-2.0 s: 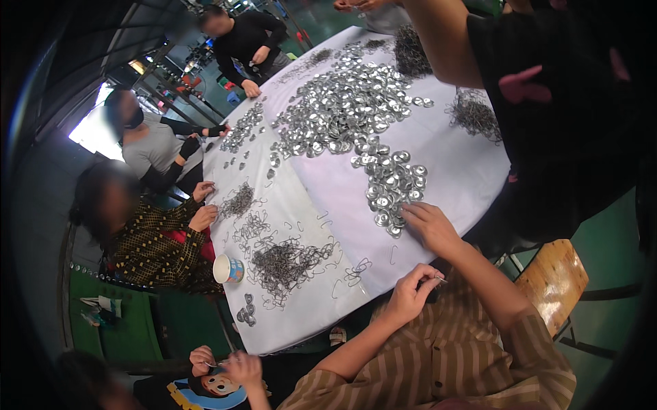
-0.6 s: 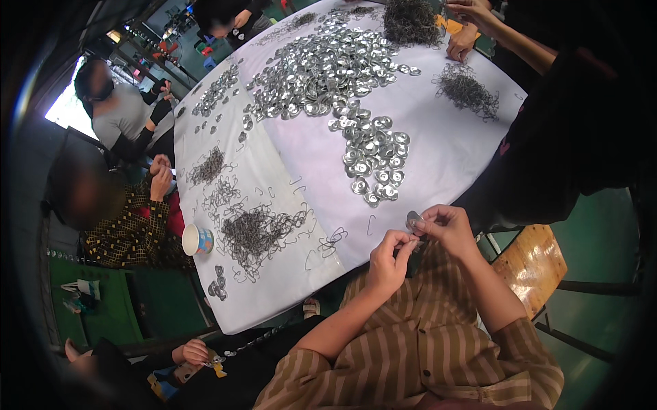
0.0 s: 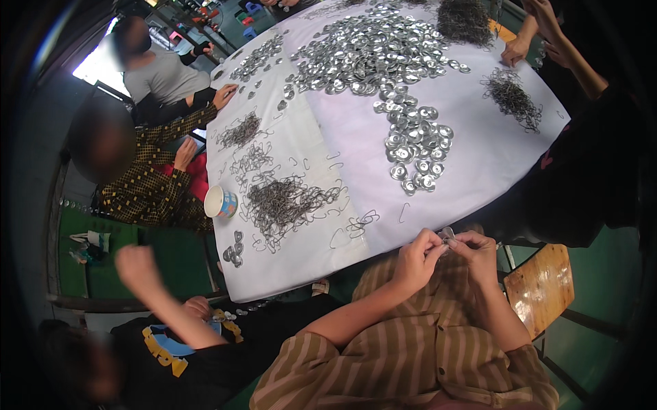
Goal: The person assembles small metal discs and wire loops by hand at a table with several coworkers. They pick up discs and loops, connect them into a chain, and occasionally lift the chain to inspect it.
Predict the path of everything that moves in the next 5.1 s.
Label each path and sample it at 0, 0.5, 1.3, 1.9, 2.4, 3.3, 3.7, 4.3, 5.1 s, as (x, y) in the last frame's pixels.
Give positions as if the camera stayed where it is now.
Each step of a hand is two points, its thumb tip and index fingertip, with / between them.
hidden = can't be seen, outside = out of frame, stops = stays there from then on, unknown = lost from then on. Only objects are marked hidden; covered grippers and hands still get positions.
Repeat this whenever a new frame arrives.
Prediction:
chain of metal discs and wire loops: (446, 242) (444, 245) (434, 246) (434, 248) (430, 248) (443, 250) (442, 237) (442, 245) (446, 244)
silver metal disc: (448, 235) (452, 242) (440, 244) (437, 244) (434, 243) hidden hidden hidden hidden
silver metal disc: hidden hidden hidden hidden (431, 184) (431, 180) (443, 224) (445, 239) (450, 242)
bent wire loop: hidden hidden hidden (338, 199) (423, 241) (444, 245) (440, 232) hidden hidden
left hand: (444, 246)/(436, 244) (399, 225)/(399, 222) (339, 191)/(336, 191) (338, 193)/(338, 195) (418, 244)/(418, 242) (435, 249)/(437, 246) (438, 242)/(437, 238) (430, 241)/(428, 233) (334, 176)/(335, 169)
right hand: (450, 243)/(452, 239) (456, 249)/(459, 247) (446, 253)/(449, 251) (442, 252)/(444, 249) (437, 252)/(441, 247) (430, 187)/(432, 178) (447, 225)/(447, 222) (454, 238)/(454, 234) (456, 246)/(457, 242)

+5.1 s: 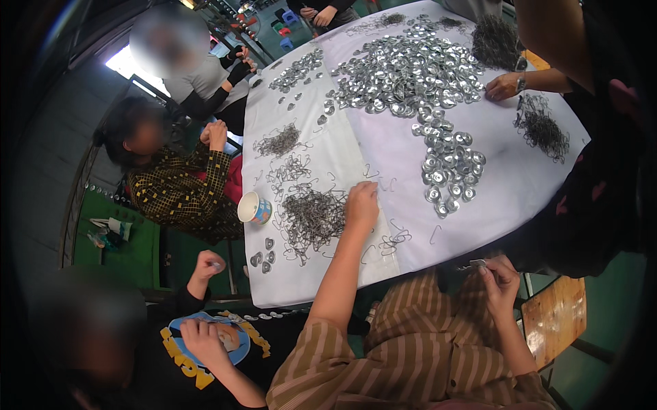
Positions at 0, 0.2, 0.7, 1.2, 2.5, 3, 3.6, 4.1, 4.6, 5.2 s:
chain of metal discs and wire loops: (471, 266) (468, 268) (465, 267) (462, 269) (470, 261) (470, 261) (470, 265) (474, 279) (472, 261) (475, 265)
silver metal disc: hidden hidden hidden hidden hidden (471, 193) (471, 193) (469, 195) (480, 245) (481, 261)
bent wire loop: hidden hidden hidden (398, 186) (466, 254) (466, 255) (468, 258) (477, 277) (471, 256) hidden
left hand: (369, 194)/(370, 187) (352, 210)/(351, 204) (377, 201)/(377, 199) (398, 199)/(396, 201) (463, 260)/(461, 258) (465, 263)/(464, 257) (465, 261)/(464, 254) (468, 275)/(467, 272) (467, 263)/(464, 260) (425, 246)/(427, 240)
right hand: (481, 268)/(482, 265) (478, 270)/(479, 266) (472, 272)/(473, 269) (470, 274)/(470, 270) (472, 268)/(475, 261) (475, 268)/(479, 261) (474, 269)/(476, 263) (465, 203)/(470, 191) (479, 247)/(477, 249) (483, 266)/(483, 263)

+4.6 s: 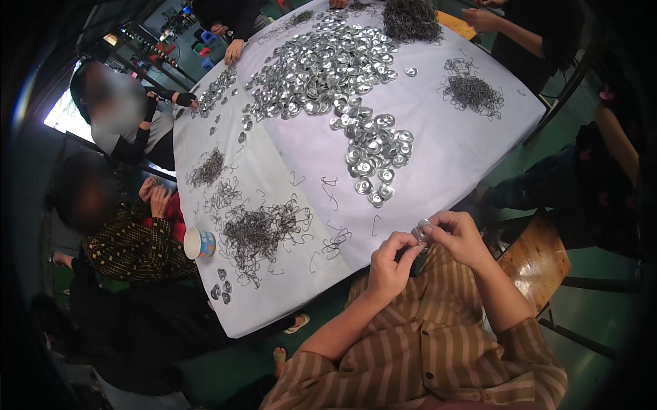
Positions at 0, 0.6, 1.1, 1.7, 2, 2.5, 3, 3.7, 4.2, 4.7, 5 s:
chain of metal discs and wire loops: (422, 243) (425, 247) (421, 247) (422, 253) stops
silver metal disc: (422, 229) (426, 245) (423, 247) (424, 250) (421, 251) (420, 254) (426, 255) (419, 255) (414, 257) stops
left hand: (417, 246)/(412, 244) (369, 238)/(370, 233) (327, 211)/(333, 199) (325, 209)/(330, 200) (329, 202)/(328, 199) (345, 201)/(344, 202) (352, 207)/(351, 208) (295, 245)/(294, 242) (309, 254)/(307, 252) (289, 223)/(288, 221) (306, 217)/(306, 217)
right hand: (425, 228)/(424, 229) (434, 245)/(433, 242) (432, 252)/(431, 248) (430, 257)/(430, 253) (427, 257)/(427, 254) stops

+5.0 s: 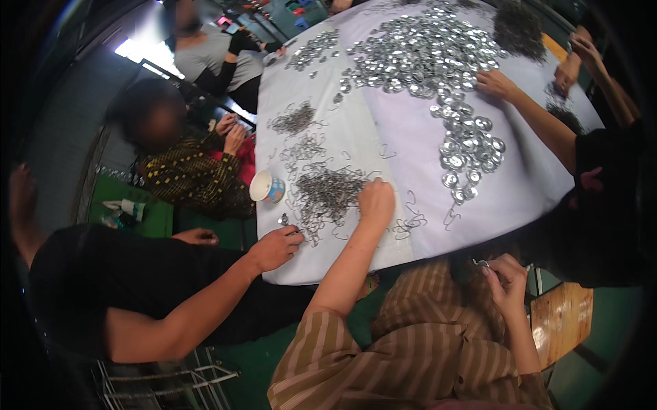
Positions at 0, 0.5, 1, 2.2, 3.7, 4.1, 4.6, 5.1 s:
silver metal disc: hidden (471, 192) (471, 192) (469, 187) (487, 241) (491, 242) (490, 245) (494, 248)
bent wire loop: hidden (376, 182) (472, 253) (486, 261) (480, 252) (482, 252) hidden hidden
left hand: (384, 193)/(384, 192) (378, 191)/(376, 191) (466, 257)/(466, 254) (478, 264)/(478, 260) (476, 252)/(472, 251) (481, 254)/(476, 251) (477, 256)/(471, 252) (480, 255)/(480, 249)
right hand: (486, 270)/(486, 267) (487, 267)/(486, 265) (484, 260)/(485, 255) (468, 196)/(469, 189) (487, 248)/(486, 240) (492, 243)/(488, 247) (489, 250)/(488, 243) (494, 246)/(488, 249)

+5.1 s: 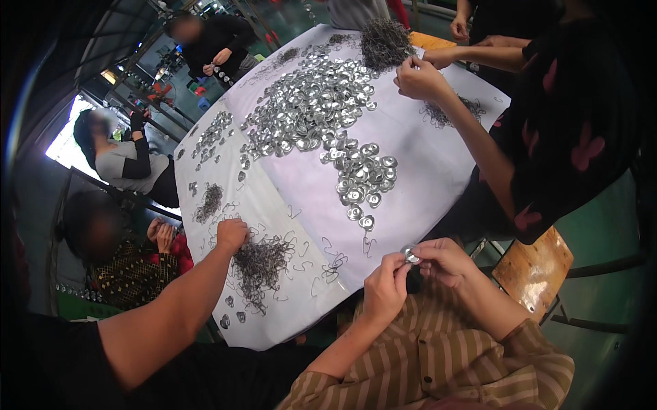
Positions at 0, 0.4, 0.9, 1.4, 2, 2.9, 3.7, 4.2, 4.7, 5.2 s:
silver metal disc: (366, 222) (366, 222) (366, 222) (366, 222) (366, 222) (381, 214) (396, 245) (404, 256) (402, 258) (394, 255)
bent wire loop: hidden hidden hidden (290, 240) (400, 258) (405, 264) (400, 252) hidden hidden hidden
bent wire loop: hidden hidden hidden hidden hidden hidden hidden hidden (287, 234) (378, 257)
left hand: (404, 265)/(401, 260) (405, 267)/(403, 255) (373, 260)/(369, 246) (302, 248)/(303, 249) (401, 265)/(399, 261) (400, 268)/(398, 266) (399, 257)/(394, 255) (318, 243)/(318, 240) (290, 243)/(289, 242) (372, 257)/(372, 254)
right hand: (416, 251)/(412, 256) (414, 256)/(408, 258) (416, 267)/(411, 260) (413, 270)/(409, 264) (415, 269)/(414, 262) (379, 219)/(381, 216) (404, 250)/(399, 241) (414, 256)/(413, 252) (413, 259)/(413, 255) (404, 260)/(404, 256)

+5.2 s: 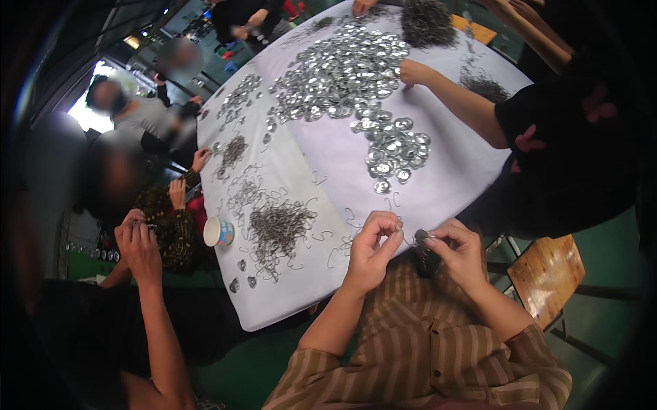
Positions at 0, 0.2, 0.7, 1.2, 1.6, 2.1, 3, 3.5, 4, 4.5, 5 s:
chain of metal discs and wire loops: (422, 244) (422, 242) (426, 240) (444, 244) (447, 246) (450, 258) (447, 253) (443, 257) (440, 253) (444, 256) (448, 263)
silver metal disc: hidden hidden hidden hidden hidden hidden (403, 173) (403, 173) (403, 173) (421, 190) (421, 196)
bent wire loop: (404, 236) (415, 234) (415, 235) (428, 240) (439, 246) (441, 252) hidden hidden hidden hidden hidden
left hand: (398, 234)/(398, 231) (412, 235)/(412, 232) (410, 235)/(411, 231) (424, 237)/(423, 236) (431, 246)/(432, 242) (432, 252)/(433, 248) (440, 250)/(442, 245) (434, 253)/(432, 251) (431, 250)/(428, 249) (436, 254)/(436, 250) (440, 257)/(439, 254)
right hand: (430, 243)/(429, 238) (431, 244)/(430, 237) (436, 273)/(437, 254) (487, 363)/(478, 362) (500, 374)/(482, 378) (483, 377)/(467, 383) (483, 336)/(474, 323) (411, 181)/(401, 161) (410, 181)/(408, 175) (425, 199)/(426, 193) (421, 200)/(424, 191)

